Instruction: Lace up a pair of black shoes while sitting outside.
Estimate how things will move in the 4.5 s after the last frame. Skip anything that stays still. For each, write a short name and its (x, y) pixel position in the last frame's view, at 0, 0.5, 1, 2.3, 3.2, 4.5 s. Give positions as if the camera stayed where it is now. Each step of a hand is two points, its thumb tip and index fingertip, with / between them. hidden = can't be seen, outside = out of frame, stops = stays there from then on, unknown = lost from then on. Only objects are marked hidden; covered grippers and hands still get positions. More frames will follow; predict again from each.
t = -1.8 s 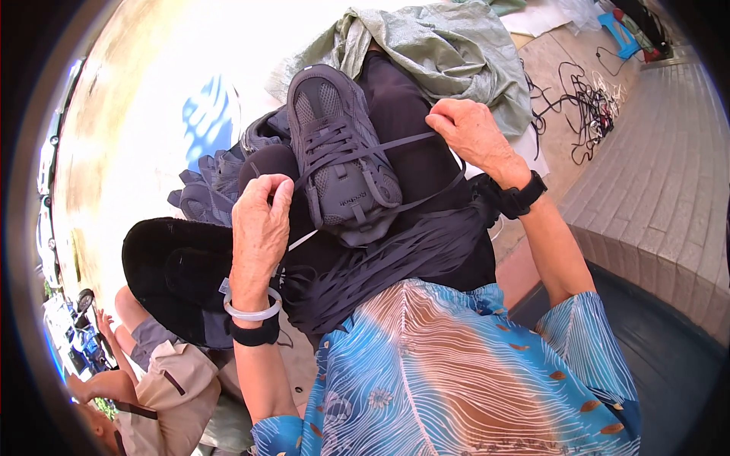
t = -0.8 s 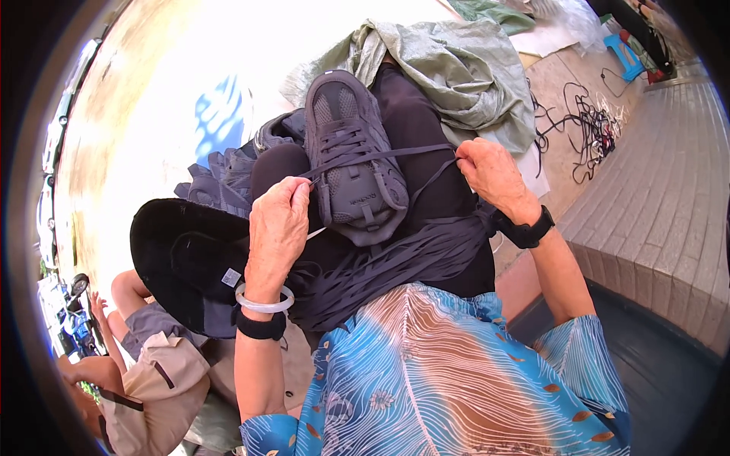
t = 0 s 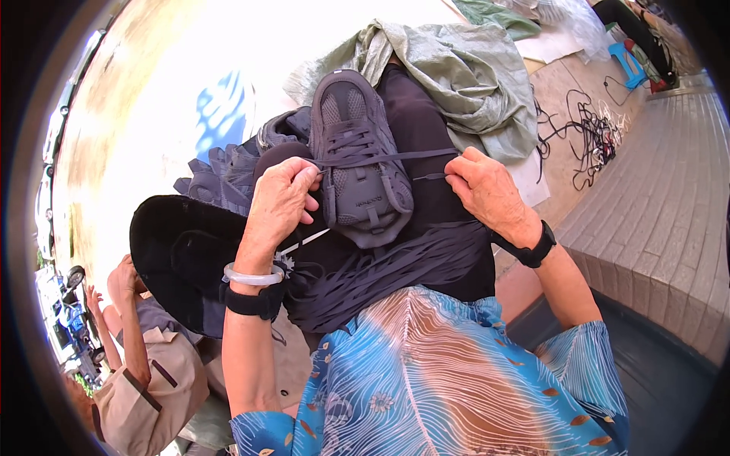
flat black shoelace: (360, 157) (361, 156) (357, 154) (355, 153) stops
left hand: (313, 166)/(318, 177) (320, 162)/(322, 176) (318, 164)/(319, 176) (327, 192)/(312, 167) (328, 185)/(316, 169) (358, 241)/(360, 226)
right hand: (450, 179)/(451, 172) (430, 187)/(433, 184) (396, 149)/(399, 151) (386, 188)/(396, 168) (379, 177)/(378, 170) (389, 270)/(391, 268)

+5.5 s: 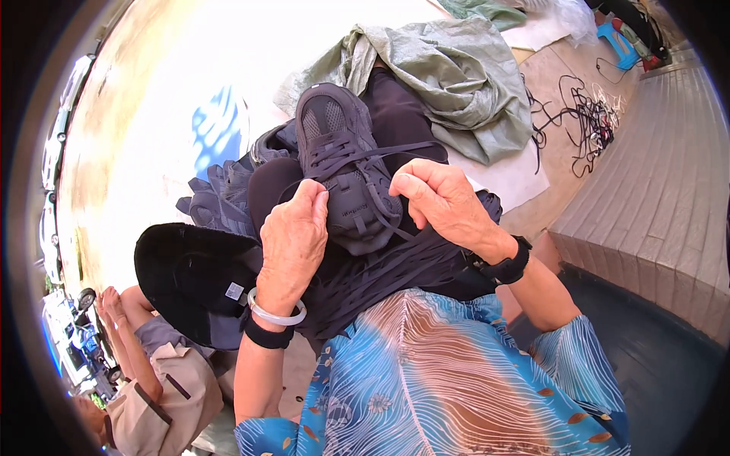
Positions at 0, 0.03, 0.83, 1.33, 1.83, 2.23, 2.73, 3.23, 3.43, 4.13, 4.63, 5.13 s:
flat black shoelace: (342, 160) (342, 160) (346, 154) (336, 158) (338, 156) (340, 156) (339, 155) (338, 164) (336, 164) (327, 167) (327, 169) (321, 174)
left hand: (322, 192)/(316, 196) (322, 191)/(315, 196) (333, 185)/(326, 192) (329, 192)/(326, 186) (333, 185)/(328, 181) (329, 189)/(327, 180) (330, 190)/(326, 179) (428, 240)/(434, 227) (516, 279)/(527, 260) (382, 252)/(389, 265) (181, 455)/(187, 453) (154, 409)/(129, 378)
right hand: (397, 180)/(397, 192) (398, 177)/(396, 190) (402, 187)/(388, 189) (363, 186)/(365, 180) (365, 187)/(366, 185) (371, 179)/(377, 174) (369, 189)/(367, 179) (410, 163)/(393, 159) (402, 163)/(392, 158) (343, 135)/(340, 126) (363, 168)/(356, 165) (351, 192)/(348, 185)

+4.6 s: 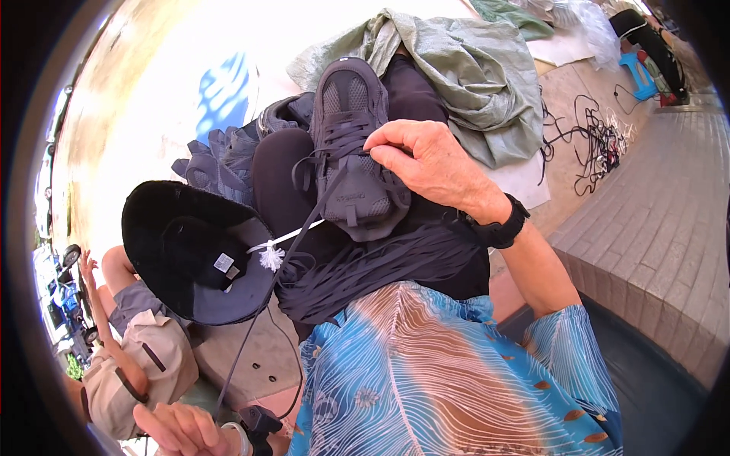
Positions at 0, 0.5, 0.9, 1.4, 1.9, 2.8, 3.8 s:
left hand: (158, 439)/(164, 437) (130, 386)/(106, 350) (333, 182)/(333, 174) (332, 154)/(326, 155) (335, 169)/(327, 164) (340, 163)/(332, 161) (341, 170)/(341, 157)
right hand: (379, 151)/(371, 147) (362, 174)/(360, 167) (370, 186)/(370, 179) (386, 162)/(390, 163) (375, 163)/(384, 163) (374, 156)/(383, 157) (375, 158)/(375, 162)

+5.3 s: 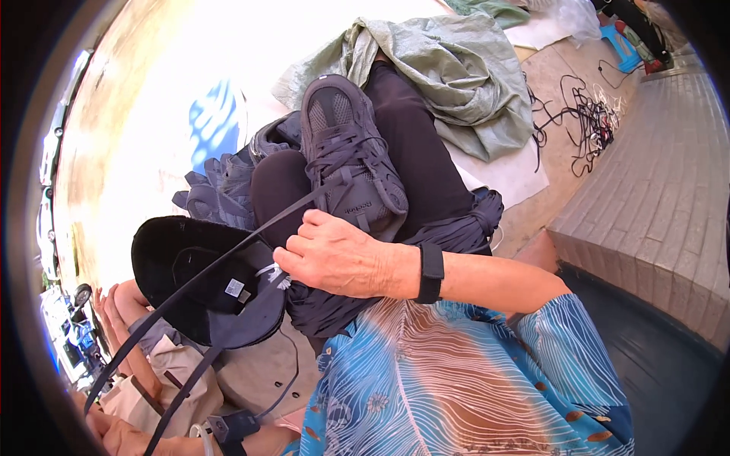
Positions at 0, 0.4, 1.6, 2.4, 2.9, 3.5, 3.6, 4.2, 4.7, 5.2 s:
right hand: (295, 263)/(284, 246) (450, 145)/(434, 173) (361, 172)/(368, 169) (376, 169)/(388, 165) (390, 208)/(400, 200) (401, 194)/(402, 189) (404, 199)/(402, 194) (429, 172)/(422, 168) (443, 166)/(445, 155) (410, 210)/(408, 193)

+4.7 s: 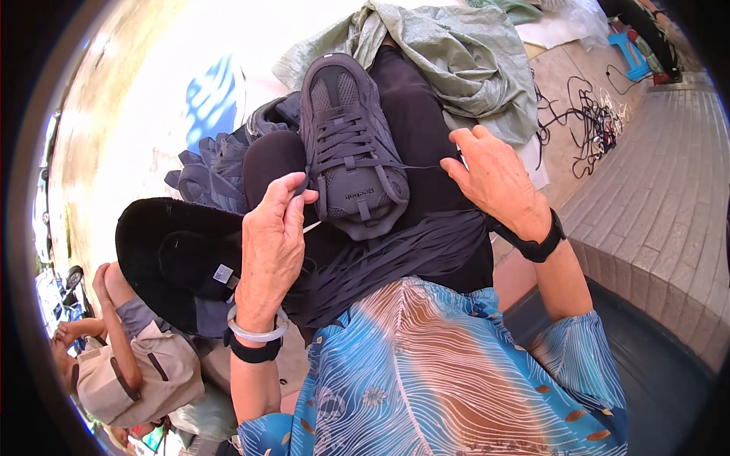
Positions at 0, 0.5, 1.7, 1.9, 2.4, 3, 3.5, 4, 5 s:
left hand: (297, 192)/(300, 177) (298, 200)/(300, 209) (305, 187)/(302, 189) (305, 174)/(301, 186) (303, 173)/(300, 185) (304, 170)/(309, 181) (305, 169)/(307, 172) (303, 170)/(305, 175) (306, 171)/(306, 181)
right hand: (454, 156)/(457, 145) (421, 199)/(419, 182) (433, 226)/(438, 203) (424, 225)/(429, 205) (427, 210)/(431, 203) (397, 143)/(398, 141) (395, 153)/(397, 152) (391, 154)/(394, 155) (387, 154)/(399, 150)

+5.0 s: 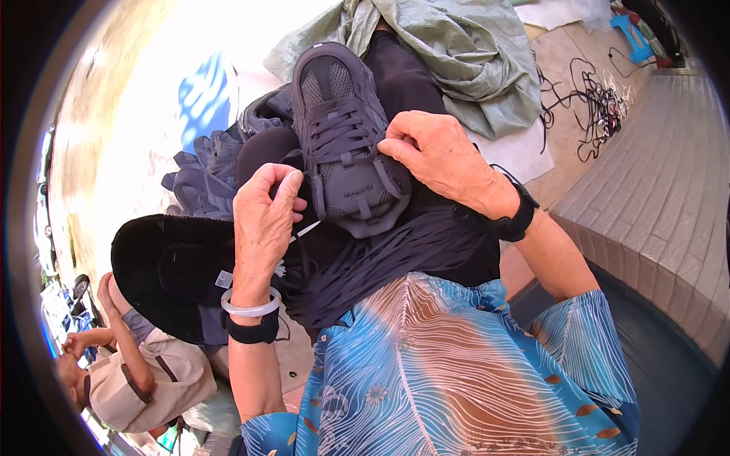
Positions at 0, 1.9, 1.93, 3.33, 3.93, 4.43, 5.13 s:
flat black shoelace: (343, 142) (341, 141) (340, 140) (348, 131) (336, 145) (338, 156) (356, 157)
left hand: (298, 169)/(300, 179) (320, 189)/(301, 169) (322, 188)/(302, 166) (302, 183)/(307, 158) (302, 202)/(293, 193) (380, 199)/(394, 218) (463, 325)/(458, 309)
right hand: (382, 147)/(395, 141) (329, 240)/(330, 229) (330, 215)/(331, 203) (327, 166)/(330, 157) (358, 220)/(363, 215) (419, 369)/(412, 353) (437, 239)/(437, 260)

